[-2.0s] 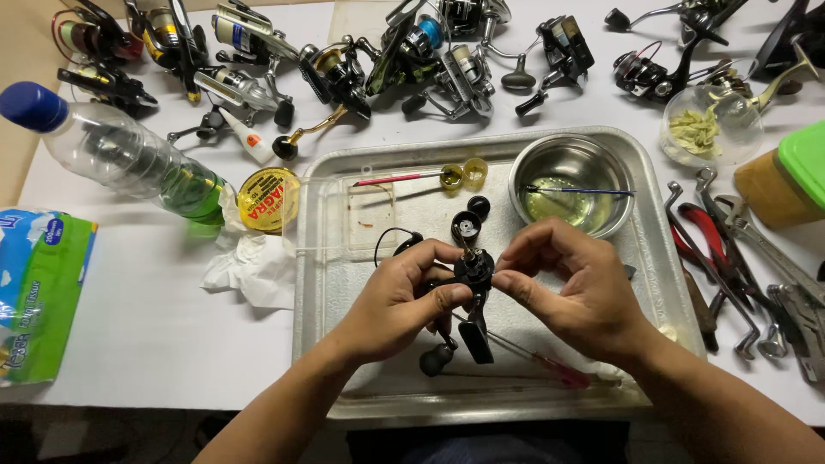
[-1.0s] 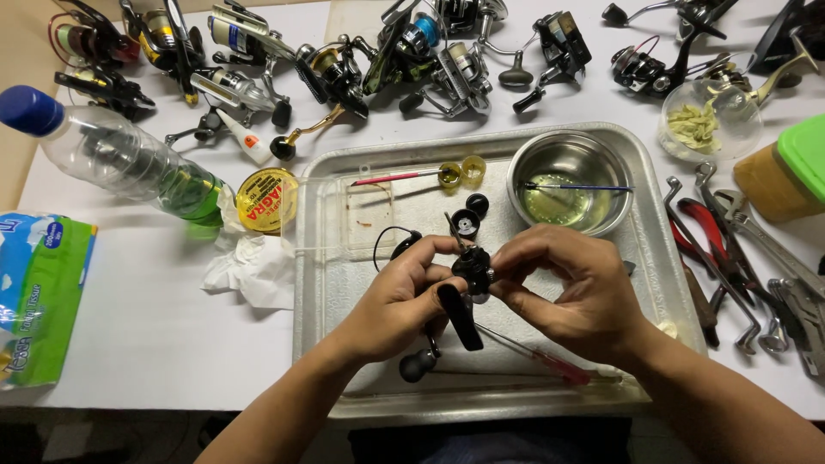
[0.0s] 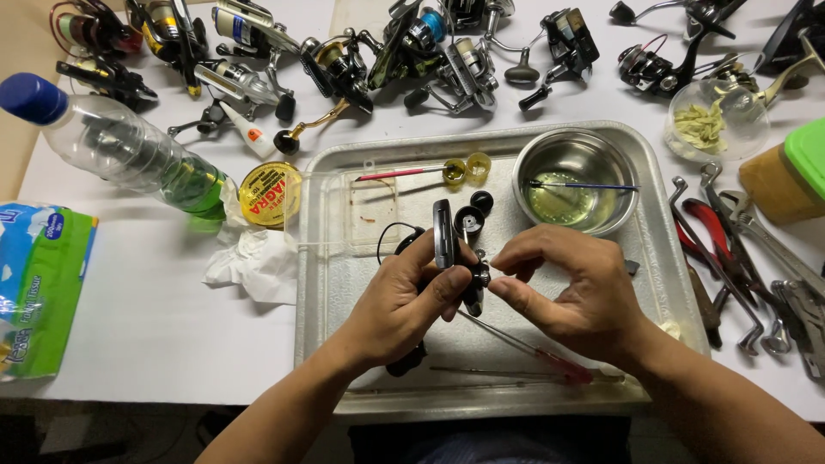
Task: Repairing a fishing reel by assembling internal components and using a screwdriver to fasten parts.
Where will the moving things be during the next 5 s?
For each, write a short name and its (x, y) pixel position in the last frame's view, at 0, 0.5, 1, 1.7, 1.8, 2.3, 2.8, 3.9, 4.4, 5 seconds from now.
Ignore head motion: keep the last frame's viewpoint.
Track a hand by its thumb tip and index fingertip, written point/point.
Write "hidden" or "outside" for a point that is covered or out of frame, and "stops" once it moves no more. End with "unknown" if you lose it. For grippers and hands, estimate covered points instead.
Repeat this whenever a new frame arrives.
left hand: (466, 272)/(473, 267) (467, 269)/(480, 270) (467, 269)/(476, 271) (450, 254)/(466, 254) (451, 258)/(468, 258) (450, 257)/(465, 259) (452, 259)/(467, 257) (451, 259)/(466, 255) (453, 259)/(470, 257) (473, 281)/(474, 256)
right hand: (492, 282)/(497, 269) (485, 278)/(492, 277) (482, 286)/(481, 274) (480, 282)/(485, 273) (486, 274)/(487, 281) (481, 280)/(481, 269) (484, 292)/(480, 264) (485, 291)/(482, 263) (490, 293)/(483, 274) (490, 295)/(489, 287)

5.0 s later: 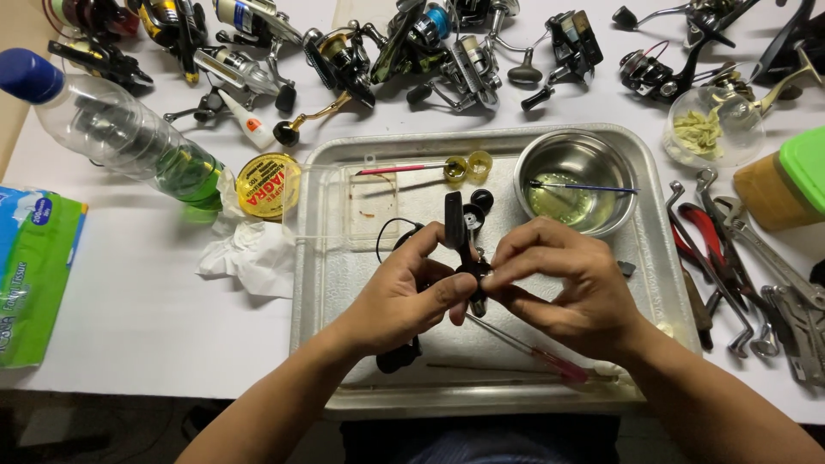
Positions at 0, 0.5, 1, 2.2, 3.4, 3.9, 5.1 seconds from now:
black fishing reel body with crank handle: (468, 267) (477, 262) (461, 271) (450, 261) (452, 258) (457, 259) (458, 261)
left hand: (476, 277)/(477, 253) (481, 281)/(486, 266) (483, 281)/(468, 277) (467, 269)/(443, 268) (467, 272)/(440, 260) (470, 277)/(442, 267) (473, 279)/(445, 268)
right hand: (494, 292)/(492, 284) (496, 270)/(494, 261) (475, 287)/(485, 277) (483, 289)/(478, 277) (481, 286)/(482, 270) (480, 292)/(484, 271) (477, 291)/(479, 276)

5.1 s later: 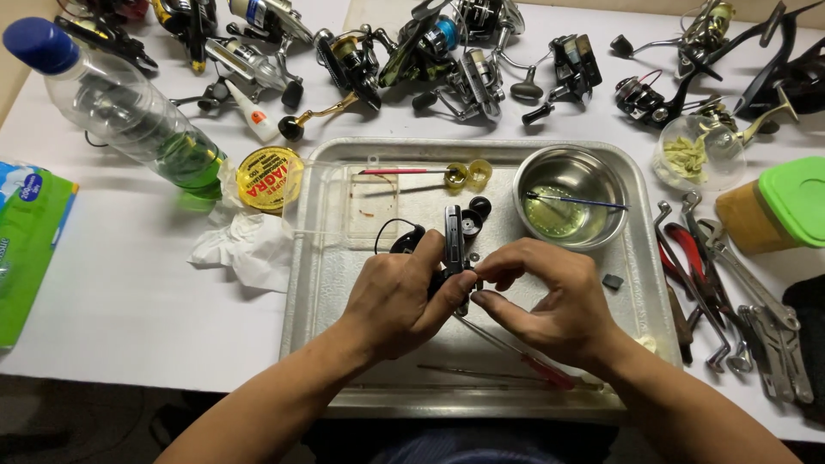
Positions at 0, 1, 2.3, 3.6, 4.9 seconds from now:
black fishing reel body with crank handle: (458, 260) (464, 263) (469, 270) stops
left hand: (472, 278)/(443, 267) (477, 281)/(459, 260) (476, 281)/(464, 256) (478, 284)/(462, 259) (480, 285)/(470, 264)
right hand: (474, 291)/(477, 275) (491, 270)/(494, 243) (485, 277)/(490, 231) (484, 280)/(491, 238) (486, 274)/(489, 243)

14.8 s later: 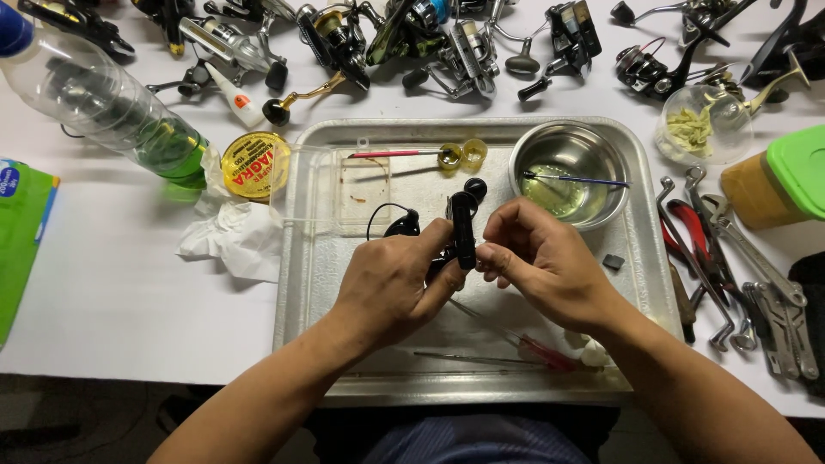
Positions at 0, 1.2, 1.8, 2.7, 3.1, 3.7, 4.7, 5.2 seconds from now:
black fishing reel body with crank handle: (459, 242) (460, 241) (461, 241) (458, 241) (458, 240) (458, 240) (457, 239) (398, 221)
left hand: (467, 264)/(449, 246) (466, 263)/(451, 245) (467, 264)/(452, 244) (465, 261)/(451, 244) (463, 261)/(450, 244) (464, 262)/(450, 243) (463, 260)/(450, 240) (404, 215)/(410, 197)
right hand: (482, 249)/(482, 241) (474, 268)/(486, 241) (472, 262)/(482, 241) (476, 256)/(482, 246) (477, 254)/(484, 245) (475, 267)/(488, 244) (474, 268)/(485, 243) (484, 275)/(482, 256)

